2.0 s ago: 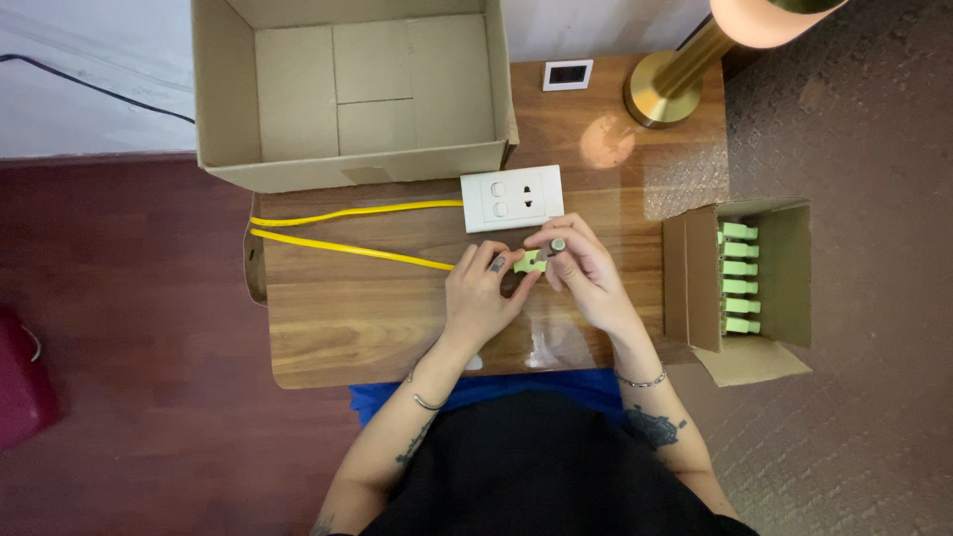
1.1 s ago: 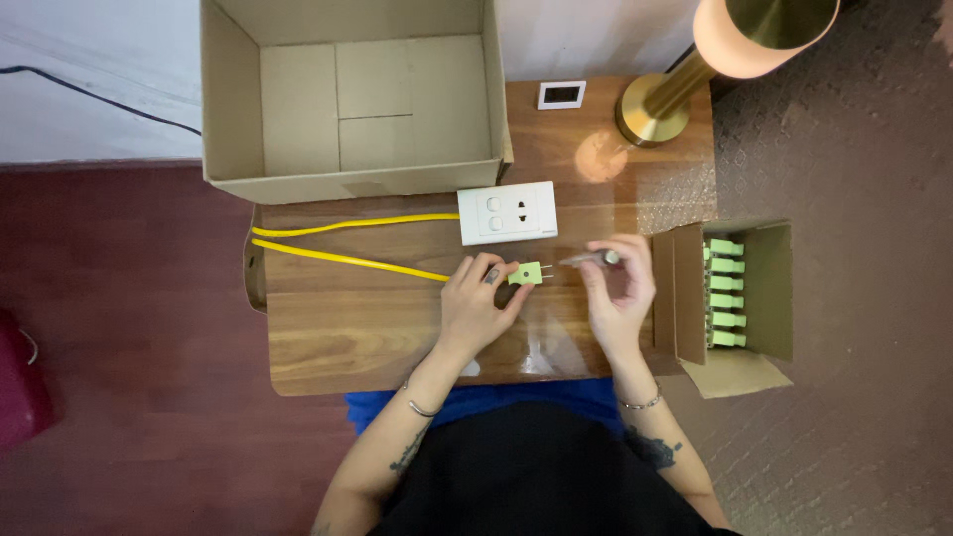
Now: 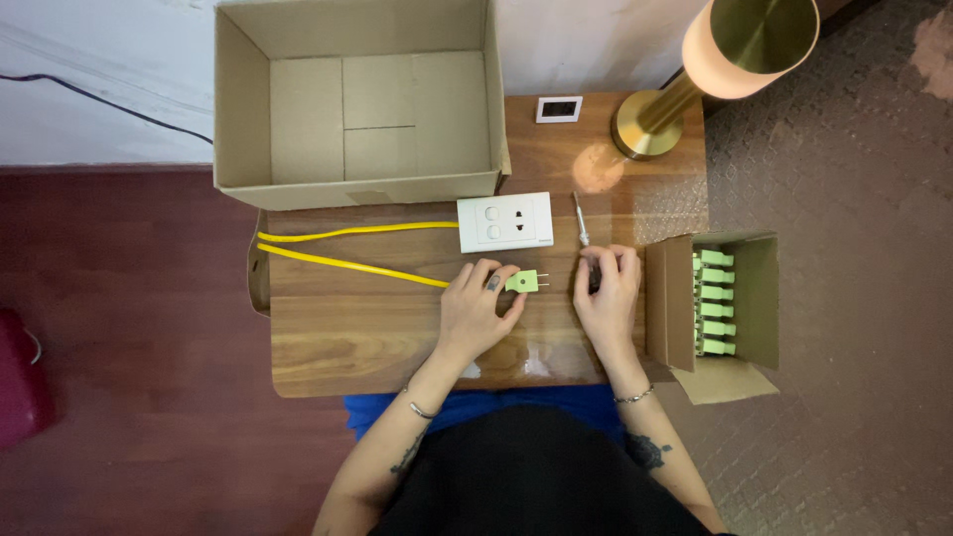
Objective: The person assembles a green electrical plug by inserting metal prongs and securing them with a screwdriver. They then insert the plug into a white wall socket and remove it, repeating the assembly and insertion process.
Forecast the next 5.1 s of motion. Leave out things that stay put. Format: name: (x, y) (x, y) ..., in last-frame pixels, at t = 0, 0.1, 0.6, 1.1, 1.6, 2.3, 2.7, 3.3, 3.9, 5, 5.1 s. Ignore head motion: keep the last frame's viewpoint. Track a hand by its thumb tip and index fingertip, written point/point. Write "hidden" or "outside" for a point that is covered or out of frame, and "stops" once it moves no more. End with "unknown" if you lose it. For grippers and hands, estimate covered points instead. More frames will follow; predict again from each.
green plug cover: (523, 280) (522, 280) (521, 294) (519, 295) (518, 294) (524, 288) (539, 266) (532, 273) (531, 273) (548, 260) (548, 260)
left hand: (521, 296)/(515, 273) (520, 295)/(514, 273) (521, 308)/(516, 284) (513, 309)/(511, 286) (494, 300)/(497, 298) stops
right hand: (585, 263)/(586, 257) (580, 269)/(578, 264) (543, 285)/(535, 277) (524, 304)/(523, 286) (523, 307)/(522, 286) (528, 300)/(529, 275) (547, 278)/(544, 257) (551, 279)/(535, 262) (546, 279)/(533, 272) (542, 292)/(541, 291) (544, 293)/(541, 292)

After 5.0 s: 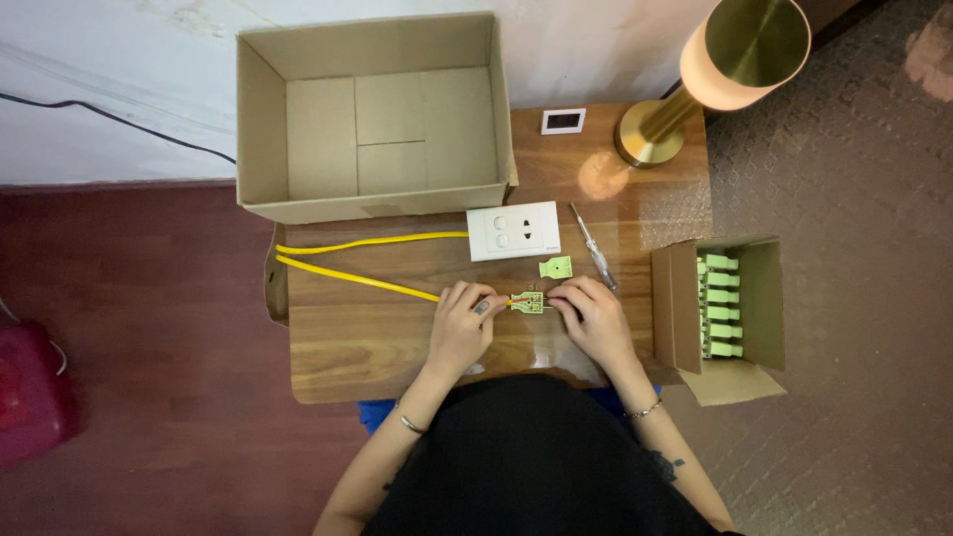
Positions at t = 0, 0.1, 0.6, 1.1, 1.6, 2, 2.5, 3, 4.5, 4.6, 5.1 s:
left hand: (500, 303)/(506, 304) (500, 304)/(504, 305) (501, 303)/(506, 304) (501, 304)/(505, 303) (496, 305)/(506, 305) (501, 304)/(505, 304) (502, 305)/(507, 304) (489, 313)/(502, 307) (486, 291)/(499, 281) (493, 293)/(505, 280) (529, 314)/(525, 290)

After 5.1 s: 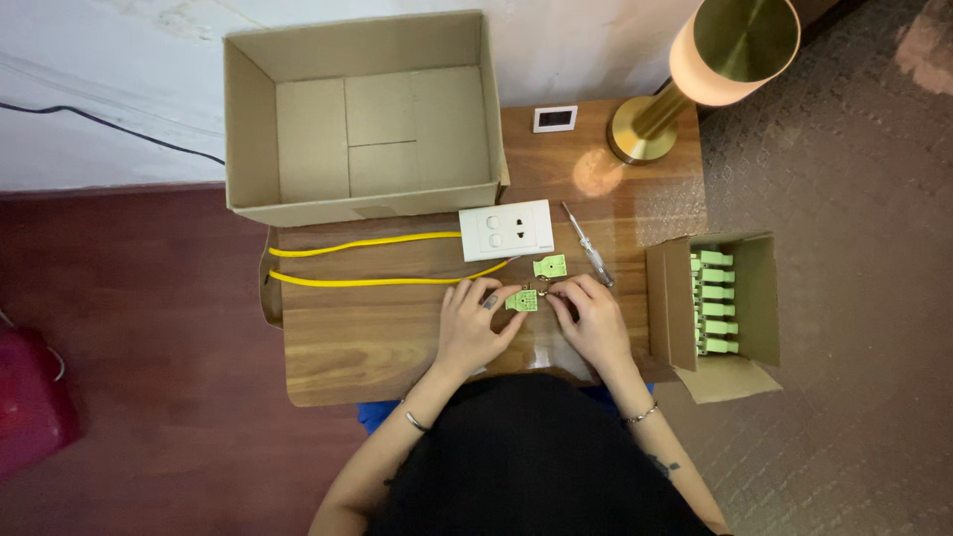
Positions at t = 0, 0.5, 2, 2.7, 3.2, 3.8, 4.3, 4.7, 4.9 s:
green plug cover: (549, 266) (549, 266) (549, 266) (548, 265) (544, 269) (544, 267) (545, 269) (524, 296) (520, 297)
right hand: (548, 298)/(549, 293) (550, 299)/(550, 296) (543, 295)/(543, 294) (551, 287)/(548, 280) (552, 281)/(551, 269) (552, 275)/(550, 258) (548, 286)/(552, 262) (531, 312)/(530, 284) (527, 312)/(527, 287)

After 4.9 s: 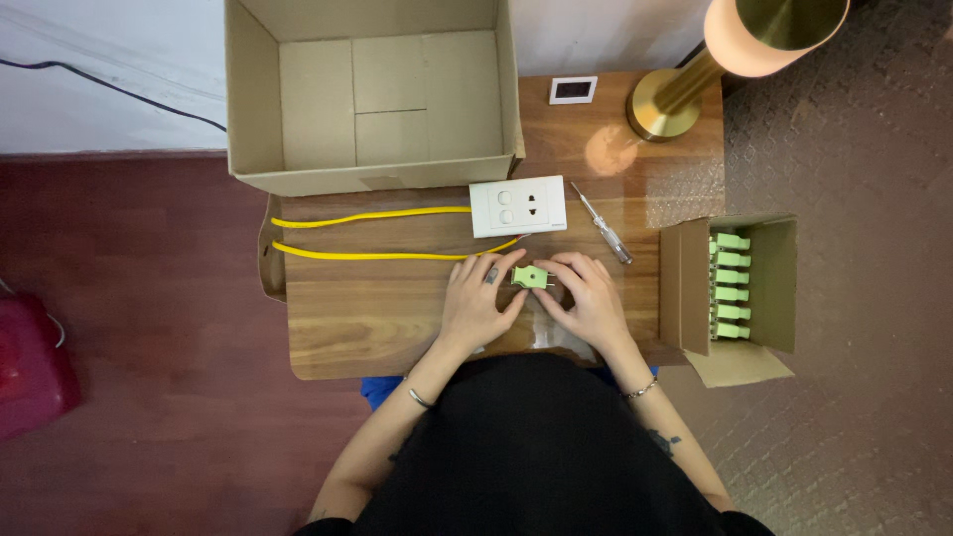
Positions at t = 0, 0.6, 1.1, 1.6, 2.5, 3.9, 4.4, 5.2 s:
left hand: (523, 294)/(525, 253) (520, 282)/(522, 271) (526, 282)/(525, 274) (528, 296)/(526, 285) (515, 270)/(516, 272) (510, 271)/(508, 269) (529, 288)/(527, 283) (522, 296)/(527, 281)
right hand: (537, 291)/(537, 266) (536, 292)/(534, 273) (542, 289)/(541, 268) (544, 294)/(548, 283) (540, 292)/(545, 283) (538, 292)/(541, 270) stops

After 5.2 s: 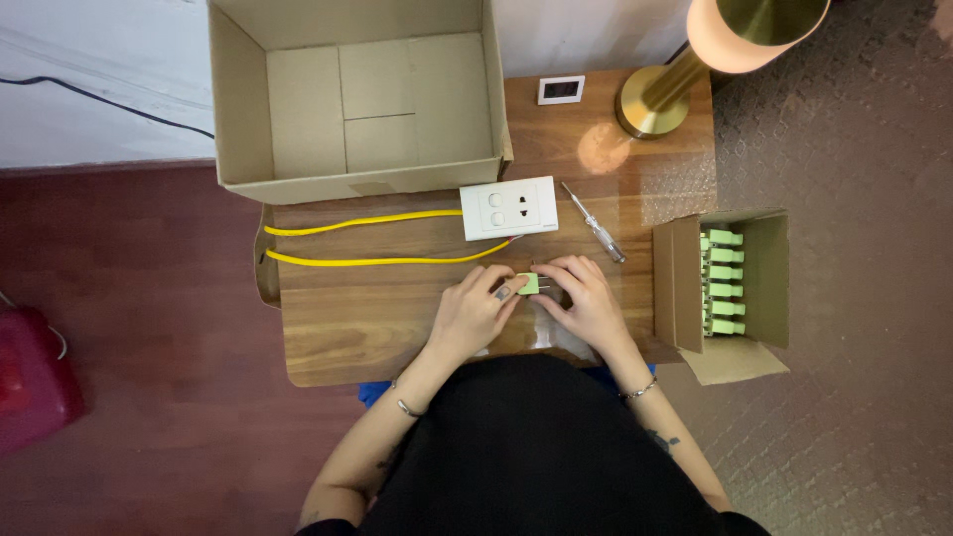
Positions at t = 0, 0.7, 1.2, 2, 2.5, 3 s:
green plug base: (526, 284) (518, 275) (516, 265) stops
green plug cover: (527, 283) (518, 272) stops
metal plug prong: (543, 278) (530, 255) (522, 242) (522, 242) hidden hidden
metal plug prong: (543, 287) (538, 260) (531, 245) stops
left hand: (516, 298)/(520, 283) (519, 288)/(514, 266) stops
right hand: (533, 296)/(534, 271) (548, 271)/(547, 261) (537, 272)/(541, 264) (530, 274)/(533, 273) (521, 271)/(530, 268) (522, 266)/(530, 263)

